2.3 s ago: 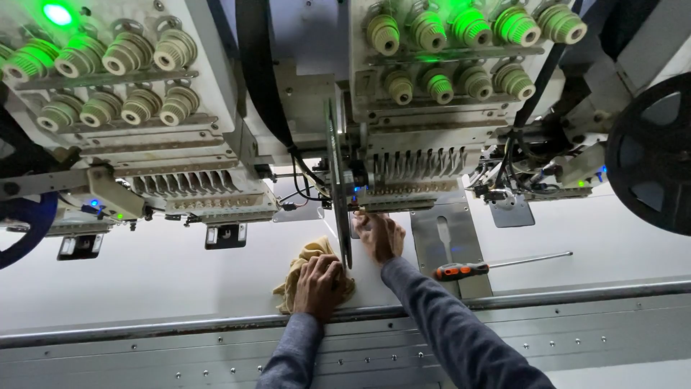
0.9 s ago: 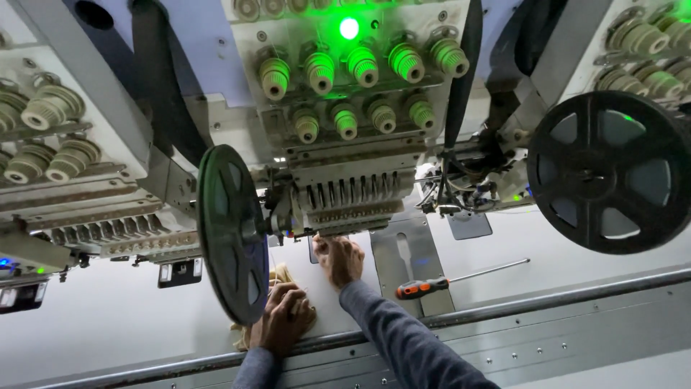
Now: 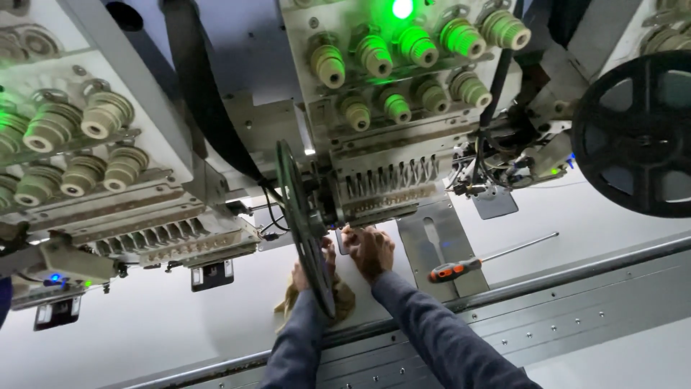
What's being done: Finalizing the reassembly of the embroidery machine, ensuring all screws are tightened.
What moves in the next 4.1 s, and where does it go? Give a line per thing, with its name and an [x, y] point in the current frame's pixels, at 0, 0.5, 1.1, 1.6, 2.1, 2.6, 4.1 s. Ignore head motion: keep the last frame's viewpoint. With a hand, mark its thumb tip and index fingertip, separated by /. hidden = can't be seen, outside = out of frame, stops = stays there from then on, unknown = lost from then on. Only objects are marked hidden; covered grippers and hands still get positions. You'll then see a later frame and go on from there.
orange and black screwdriver: [478, 263] [478, 263] [478, 263] [478, 263] [478, 263] [478, 263] [454, 247]
left hand: [328, 254]/[319, 254] [337, 236]/[337, 238] [332, 236]/[332, 234] [335, 243]/[335, 232] [335, 250]/[333, 236] [333, 252]/[333, 238] [333, 255]/[327, 251]
right hand: [351, 240]/[347, 233] [354, 235]/[358, 232] [351, 238]/[353, 234] [366, 236]/[364, 227] [366, 231]/[360, 223] [364, 223]/[368, 224] [430, 261]/[409, 248]

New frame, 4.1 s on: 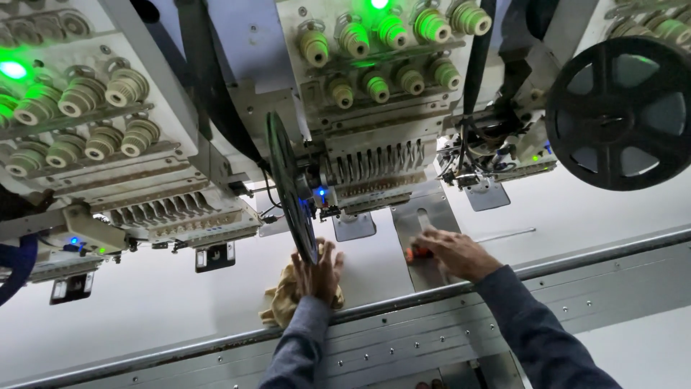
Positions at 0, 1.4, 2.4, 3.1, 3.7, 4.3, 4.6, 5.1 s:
orange and black screwdriver: [459, 244] [365, 191] [369, 194] [384, 190] [372, 193] [381, 197] [386, 186] [380, 190]
left hand: [339, 254]/[333, 249] [368, 201]/[372, 199] [370, 206]/[368, 205] [375, 208]/[377, 202] [376, 204]/[371, 200] [376, 204]/[379, 199] [378, 209]/[375, 204] [375, 203]/[374, 200]
right hand: [435, 260]/[414, 247] [363, 199]/[360, 180] [363, 208]/[361, 183] [355, 209]/[371, 172] [356, 205]/[368, 188] [364, 204]/[370, 186] [362, 200]/[377, 190] [364, 201]/[374, 195]

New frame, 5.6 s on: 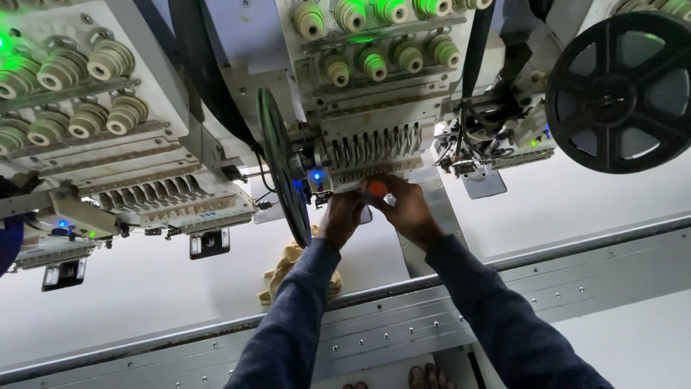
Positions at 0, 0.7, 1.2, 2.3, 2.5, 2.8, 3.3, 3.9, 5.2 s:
orange and black screwdriver: [374, 190] [377, 184] [380, 183] [368, 188] [353, 193] [350, 192] [347, 192] stops
left hand: [369, 201]/[368, 200] [372, 198]/[373, 197] [370, 198]/[372, 195] [356, 199]/[357, 194] [345, 202]/[347, 193] [345, 203]/[347, 193] [342, 204]/[345, 195] [345, 201]/[349, 190] [351, 207]/[348, 196]
right hand: [359, 201]/[366, 186] [364, 195]/[369, 188] [361, 196]/[370, 192] [354, 199]/[355, 159] [352, 200]/[343, 169] [350, 199]/[335, 165] stops

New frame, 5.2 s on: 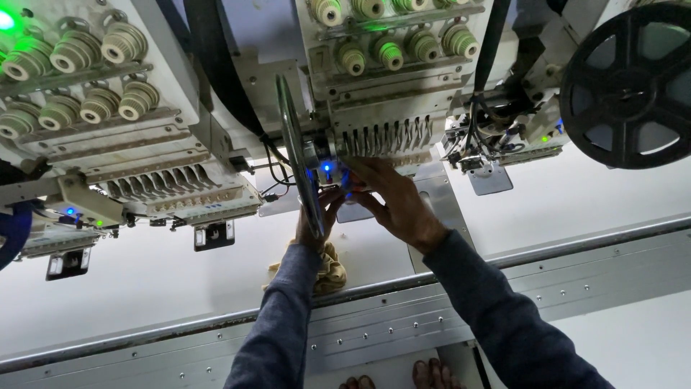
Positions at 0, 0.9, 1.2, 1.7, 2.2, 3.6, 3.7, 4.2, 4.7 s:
left hand: [356, 204]/[353, 192] [355, 199]/[356, 193] [349, 190]/[353, 185] [348, 195]/[349, 190] [355, 197]/[354, 190] [350, 191]/[351, 187] [352, 197]/[350, 190] [351, 189]/[352, 186] [347, 196]/[348, 192]
right hand: [353, 193]/[345, 161] [350, 191]/[350, 167] [354, 193]/[342, 161] [347, 192]/[355, 160] [347, 198]/[351, 166] [359, 188]/[347, 166] [348, 190]/[349, 164] [355, 184]/[345, 154] [343, 182]/[355, 156]

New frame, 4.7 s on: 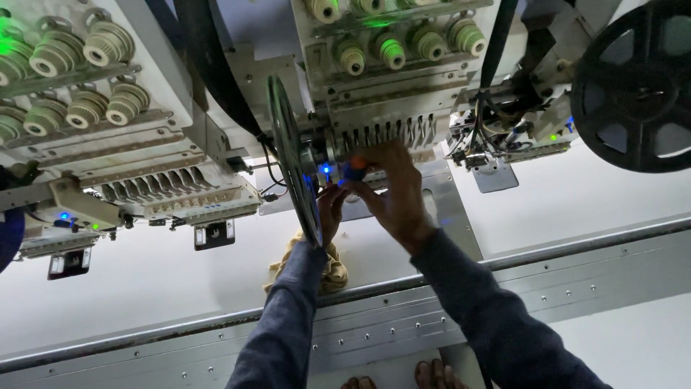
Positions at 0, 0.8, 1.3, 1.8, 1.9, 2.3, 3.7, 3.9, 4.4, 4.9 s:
orange and black screwdriver: [353, 170] [356, 163] [346, 178] [340, 187] [339, 185] [346, 183] [383, 170] [382, 180] [382, 187] [381, 188]
left hand: [347, 192]/[348, 187] [347, 187]/[344, 183] [344, 186]/[343, 182] [341, 195]/[343, 195] [340, 197]/[342, 196] [346, 194]/[343, 192] [380, 189]/[380, 187] stops
right hand: [342, 180]/[354, 153] [342, 180]/[353, 150] [346, 183]/[332, 150] [336, 191]/[336, 165] [337, 189]/[338, 165] [346, 187]/[342, 161] [381, 184]/[384, 149] [391, 181]/[380, 155] [390, 189]/[380, 171] [392, 190]/[378, 175]

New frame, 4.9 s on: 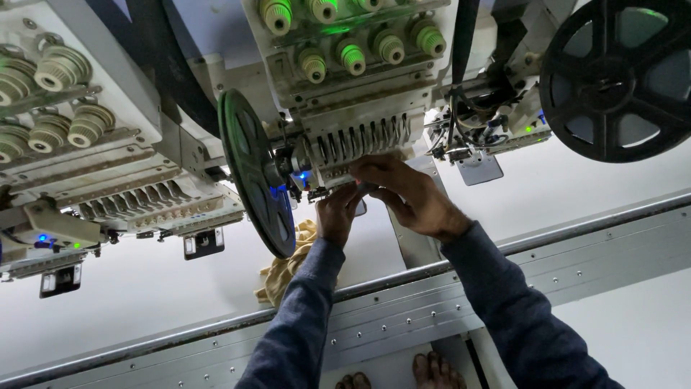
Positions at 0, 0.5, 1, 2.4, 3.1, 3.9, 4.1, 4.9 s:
orange and black screwdriver: [364, 187] [371, 178] [365, 190] [363, 189] [362, 198] [398, 197] [403, 220] [430, 271]
yellow cloth rag: [286, 268] [286, 268] [286, 268] [286, 268] [286, 268] [286, 268] [293, 317] [330, 322]
left hand: [365, 191]/[365, 187] [362, 192]/[365, 187] [362, 191]/[369, 189] [361, 192]/[365, 192] [361, 198]/[365, 199] [357, 228]/[353, 208] [324, 280]/[304, 253] [325, 251]/[333, 253]
right hand: [371, 190]/[355, 175] [358, 191]/[367, 162] [369, 194]/[348, 170] [352, 193]/[352, 169] [351, 201]/[344, 182] [392, 208]/[400, 173] [428, 222]/[444, 191] [468, 271]/[477, 252]

